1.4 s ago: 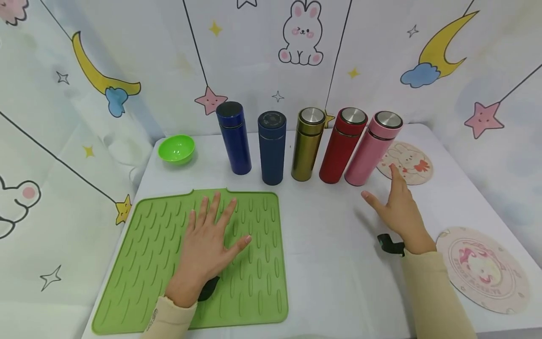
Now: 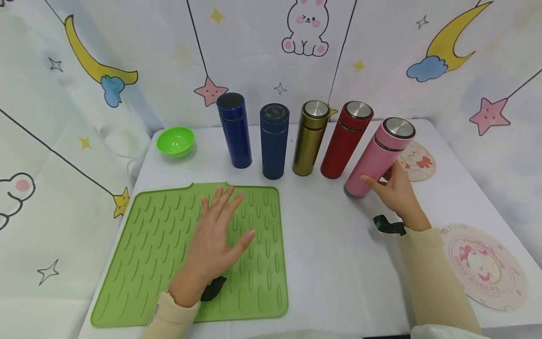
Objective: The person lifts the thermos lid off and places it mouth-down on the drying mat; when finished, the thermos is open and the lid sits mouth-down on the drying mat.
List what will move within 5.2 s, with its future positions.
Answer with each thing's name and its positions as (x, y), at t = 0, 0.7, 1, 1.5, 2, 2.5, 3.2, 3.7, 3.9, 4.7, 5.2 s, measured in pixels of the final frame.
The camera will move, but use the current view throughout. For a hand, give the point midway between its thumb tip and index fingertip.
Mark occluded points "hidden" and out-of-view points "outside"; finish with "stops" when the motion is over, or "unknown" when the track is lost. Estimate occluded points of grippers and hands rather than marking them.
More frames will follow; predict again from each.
pink thermos body: (371, 168) (319, 213) (308, 221) (303, 235) (309, 222) (316, 209) (316, 231) (317, 214) (317, 222) (317, 216) (319, 211)
pink thermos lid: (396, 133) (329, 185) (310, 193) (298, 215) (298, 236) (293, 215) (291, 250) (293, 228) (297, 244) (296, 236) (293, 220)
left hand: (251, 212) (283, 202) (300, 192) (314, 215) (308, 233) (303, 217) (304, 251) (298, 226) (304, 240) (307, 236) (303, 219)
right hand: (371, 165) (319, 215) (304, 219) (298, 230) (302, 232) (310, 215) (305, 231) (310, 217) (308, 228) (308, 221) (310, 212)

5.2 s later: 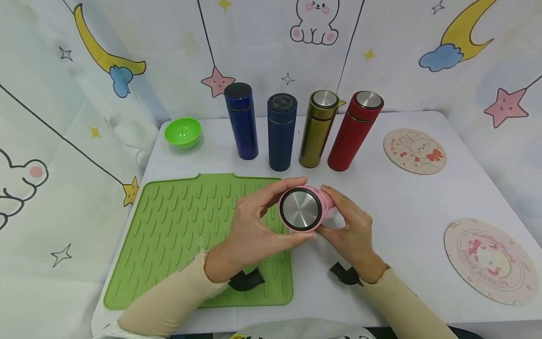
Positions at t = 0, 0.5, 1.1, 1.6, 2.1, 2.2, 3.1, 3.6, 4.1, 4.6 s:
pink thermos body: (326, 202) (322, 206) (359, 197) (408, 186) (458, 180) (469, 179) (502, 175) stops
pink thermos lid: (301, 209) (275, 203) (218, 199) (181, 201) (173, 201) (175, 201) stops
left hand: (310, 210) (281, 202) (222, 198) (183, 200) (174, 200) (175, 199) (177, 198) (175, 196) (193, 201) (246, 212)
right hand: (317, 204) (321, 208) (353, 202) (402, 190) (454, 179) (465, 178) (498, 176) (508, 185) (469, 206) (394, 175)

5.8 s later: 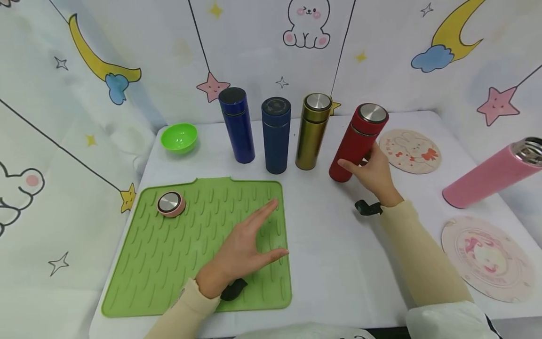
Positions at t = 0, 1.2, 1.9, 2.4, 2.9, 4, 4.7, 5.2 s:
red thermos body: (353, 151) hidden (319, 239) hidden hidden hidden (326, 207) (327, 210)
red thermos lid: (371, 118) (308, 234) (305, 218) (314, 231) (305, 249) (309, 266) (300, 218) (301, 219)
left hand: (283, 228) (315, 231) (314, 219) (319, 234) (319, 250) (322, 273) (313, 219) (314, 219)
right hand: (350, 149) (302, 244) (310, 222) (305, 237) (304, 240) (302, 241) (312, 208) (310, 210)

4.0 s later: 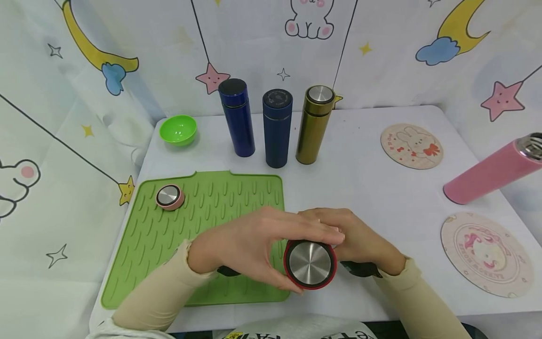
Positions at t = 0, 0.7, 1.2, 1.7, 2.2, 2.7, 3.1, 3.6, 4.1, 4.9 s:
red thermos body: hidden (327, 203) (328, 206) (317, 214) (330, 210) (354, 202) (375, 196) (406, 183) (425, 175) (445, 172)
red thermos lid: (310, 263) (302, 213) (303, 214) (279, 210) (250, 203) (226, 196) (217, 192) (213, 193) stops
left hand: (324, 270) (315, 216) (316, 215) (290, 212) (258, 203) (234, 194) (223, 190) (218, 191) stops
right hand: (302, 237) (313, 203) (311, 205) (313, 211) (327, 211) (353, 206) (373, 199) (402, 185) (422, 173) (442, 168)

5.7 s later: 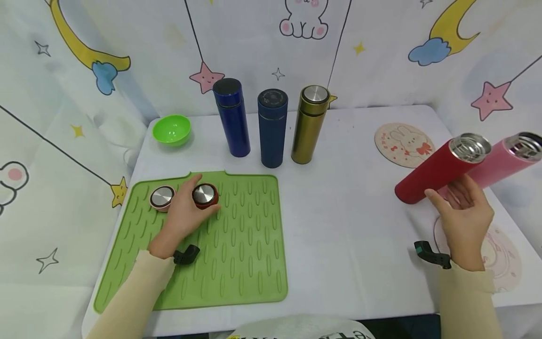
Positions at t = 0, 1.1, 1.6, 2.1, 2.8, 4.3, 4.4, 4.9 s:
gold thermos body: (307, 135) (307, 135) (307, 135) (307, 136) (309, 136) hidden hidden (306, 205)
gold thermos lid: (314, 99) (314, 99) (314, 99) (315, 100) (316, 102) (286, 232) (285, 234) (285, 223)
left hand: (210, 189) (230, 195) (243, 201) (258, 205) (265, 210) (296, 227) (296, 232) (294, 223)
right hand: (446, 181) (364, 184) (328, 154) (306, 134) (306, 134) (292, 225) (293, 227) (299, 212)

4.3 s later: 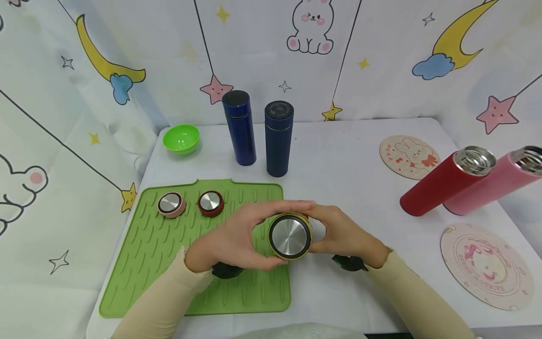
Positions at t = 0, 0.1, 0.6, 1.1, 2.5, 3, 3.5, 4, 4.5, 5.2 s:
gold thermos lid: (290, 236) (289, 238) (290, 227) (288, 218) (299, 216) (303, 230) (298, 256) (303, 236) (307, 212) (304, 209)
left hand: (300, 234) (300, 238) (298, 229) (298, 222) (308, 219) (310, 235) (310, 260) (314, 240) (316, 213) (315, 210)
right hand: (296, 233) (297, 235) (304, 220) (306, 214) (306, 214) (302, 235) (296, 247) (301, 233) (309, 210) (308, 209)

